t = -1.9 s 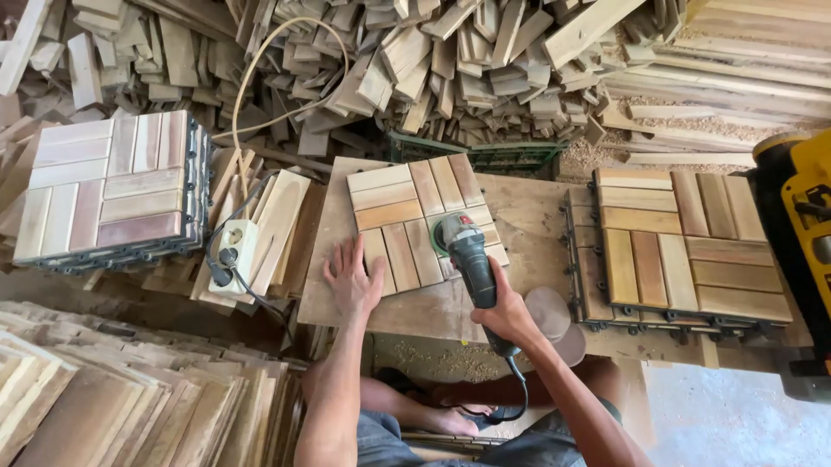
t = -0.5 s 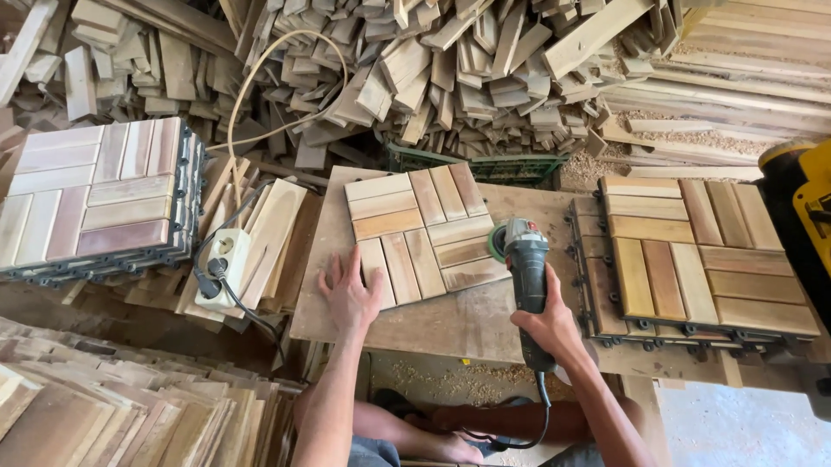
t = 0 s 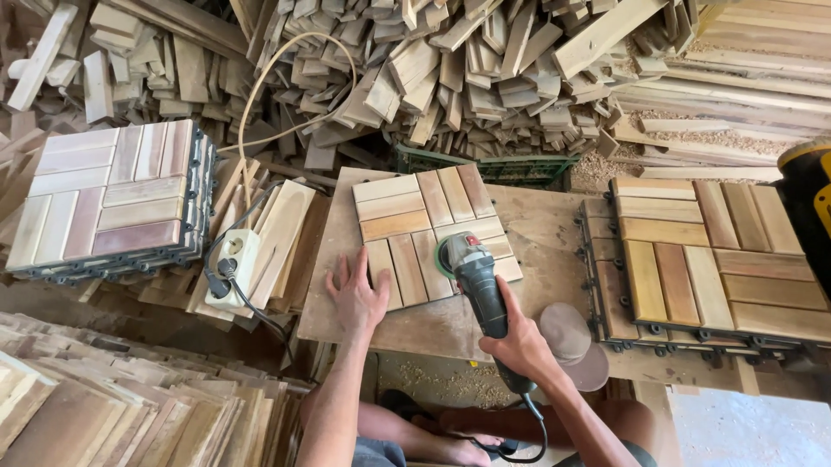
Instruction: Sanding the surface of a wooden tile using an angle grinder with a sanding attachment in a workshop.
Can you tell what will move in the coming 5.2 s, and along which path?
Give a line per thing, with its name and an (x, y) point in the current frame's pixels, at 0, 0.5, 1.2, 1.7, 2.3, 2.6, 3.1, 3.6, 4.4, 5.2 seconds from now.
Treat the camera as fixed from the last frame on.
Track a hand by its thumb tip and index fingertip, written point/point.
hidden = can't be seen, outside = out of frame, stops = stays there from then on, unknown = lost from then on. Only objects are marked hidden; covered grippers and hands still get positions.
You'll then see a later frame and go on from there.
gray angle grinder with green sanding pad: (482, 293) (535, 284) (476, 292) (515, 282) (498, 283) (473, 287) (520, 286) (514, 294) (509, 288) (490, 289)
right hand: (474, 344)/(493, 277) (515, 326)/(552, 271) (466, 345)/(484, 276) (498, 326)/(525, 265) (482, 330)/(508, 264) (458, 334)/(478, 266) (500, 329)/(531, 269) (495, 341)/(526, 277) (492, 334)/(521, 272) (473, 336)/(498, 270)

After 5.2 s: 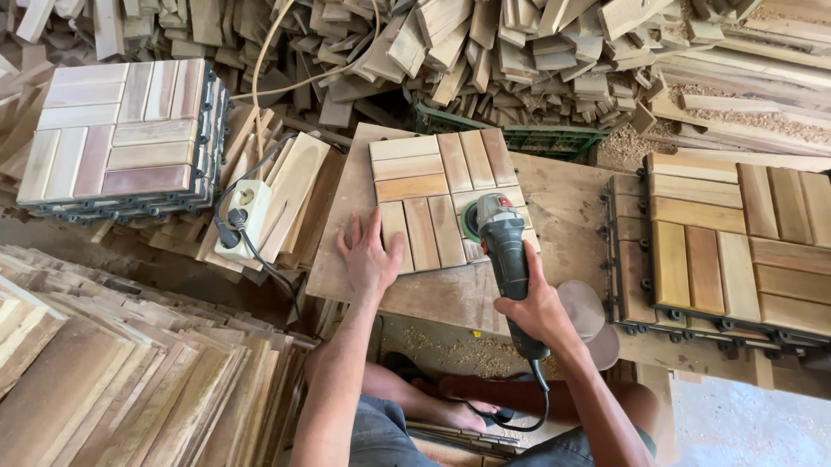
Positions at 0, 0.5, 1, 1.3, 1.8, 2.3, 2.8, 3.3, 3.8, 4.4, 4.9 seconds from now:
gray angle grinder with green sanding pad: (508, 259) (512, 256) (523, 255) (515, 257) (504, 256) (524, 255) (543, 254) (516, 259) (510, 266) (545, 266) (516, 274)
right hand: (486, 305)/(517, 241) (491, 301)/(527, 238) (498, 296)/(536, 236) (490, 301)/(527, 239) (483, 301)/(515, 238) (507, 299)/(540, 238) (526, 297)/(558, 232) (501, 306)/(525, 238) (502, 314)/(511, 246) (527, 310)/(546, 245) (507, 323)/(519, 255)

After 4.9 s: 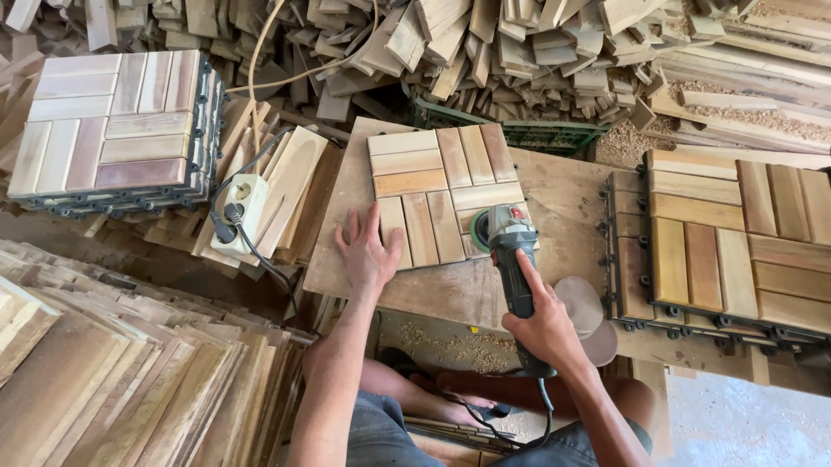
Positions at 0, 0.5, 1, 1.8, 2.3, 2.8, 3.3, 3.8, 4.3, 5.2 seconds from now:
gray angle grinder with green sanding pad: (515, 271) (511, 277) (528, 278) (553, 275) (562, 273) (563, 270) (547, 276) (503, 280) (519, 276) (515, 273)
right hand: (506, 320)/(519, 252) (505, 331)/(513, 260) (517, 330)/(531, 260) (537, 324)/(561, 256) (542, 318)/(584, 255) (542, 313)/(585, 257) (525, 325)/(567, 263) (494, 336)/(522, 264) (508, 329)/(540, 260) (506, 326)/(535, 256)

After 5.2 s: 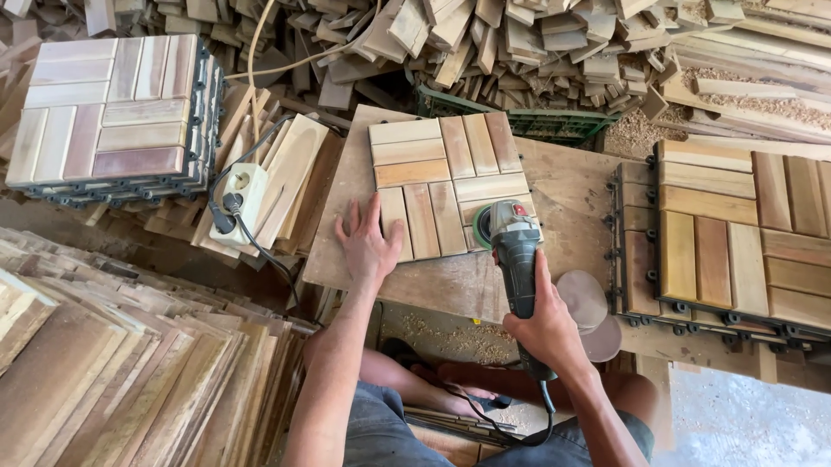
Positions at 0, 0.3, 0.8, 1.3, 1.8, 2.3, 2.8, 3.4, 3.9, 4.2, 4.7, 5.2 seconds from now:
gray angle grinder with green sanding pad: (519, 269) (511, 271) (520, 268) (518, 267) (502, 271) (546, 264) (496, 270) (550, 263) (528, 258) (490, 258) (542, 252) (559, 242)
right hand: (508, 322)/(539, 251) (503, 324)/(533, 253) (508, 319)/(542, 249) (508, 319)/(538, 249) (495, 324)/(522, 249) (528, 313)/(568, 247) (489, 321)/(516, 246) (530, 310)/(571, 244) (506, 308)/(544, 241) (484, 309)/(509, 237) (524, 300)/(563, 235) (537, 284)/(580, 225)

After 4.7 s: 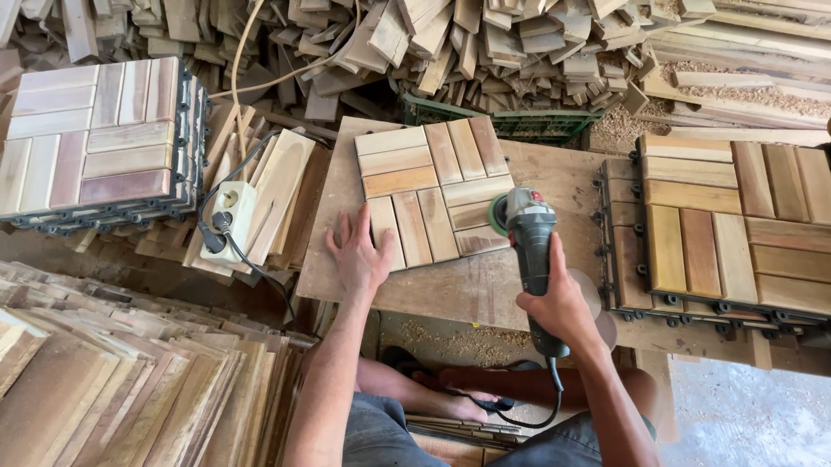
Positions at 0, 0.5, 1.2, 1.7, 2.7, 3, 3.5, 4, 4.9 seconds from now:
gray angle grinder with green sanding pad: (532, 253) (549, 241) (492, 230) (493, 232) (484, 226) (491, 220) (534, 215) (484, 220) (509, 216)
right hand: (517, 301)/(552, 234) (529, 284)/(568, 224) (471, 280)/(500, 213) (476, 284)/(504, 214) (471, 277)/(496, 207) (476, 270)/(502, 201) (512, 257)/(552, 197) (467, 268)/(494, 199) (493, 261)/(523, 197)

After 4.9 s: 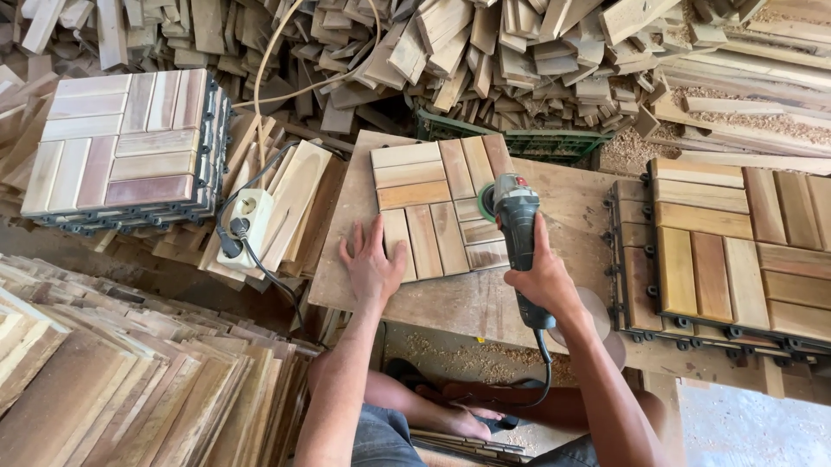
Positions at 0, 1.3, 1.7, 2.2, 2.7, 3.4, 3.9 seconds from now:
gray angle grinder with green sanding pad: (519, 233) (553, 234) (547, 250) (498, 264) (545, 262) (507, 267) (550, 263)
right hand: (502, 277)/(533, 215) (531, 273)/(571, 219) (522, 291)/(563, 231) (488, 312)/(513, 241) (521, 306)/(561, 243) (497, 317)/(522, 246) (524, 309)/(565, 244)

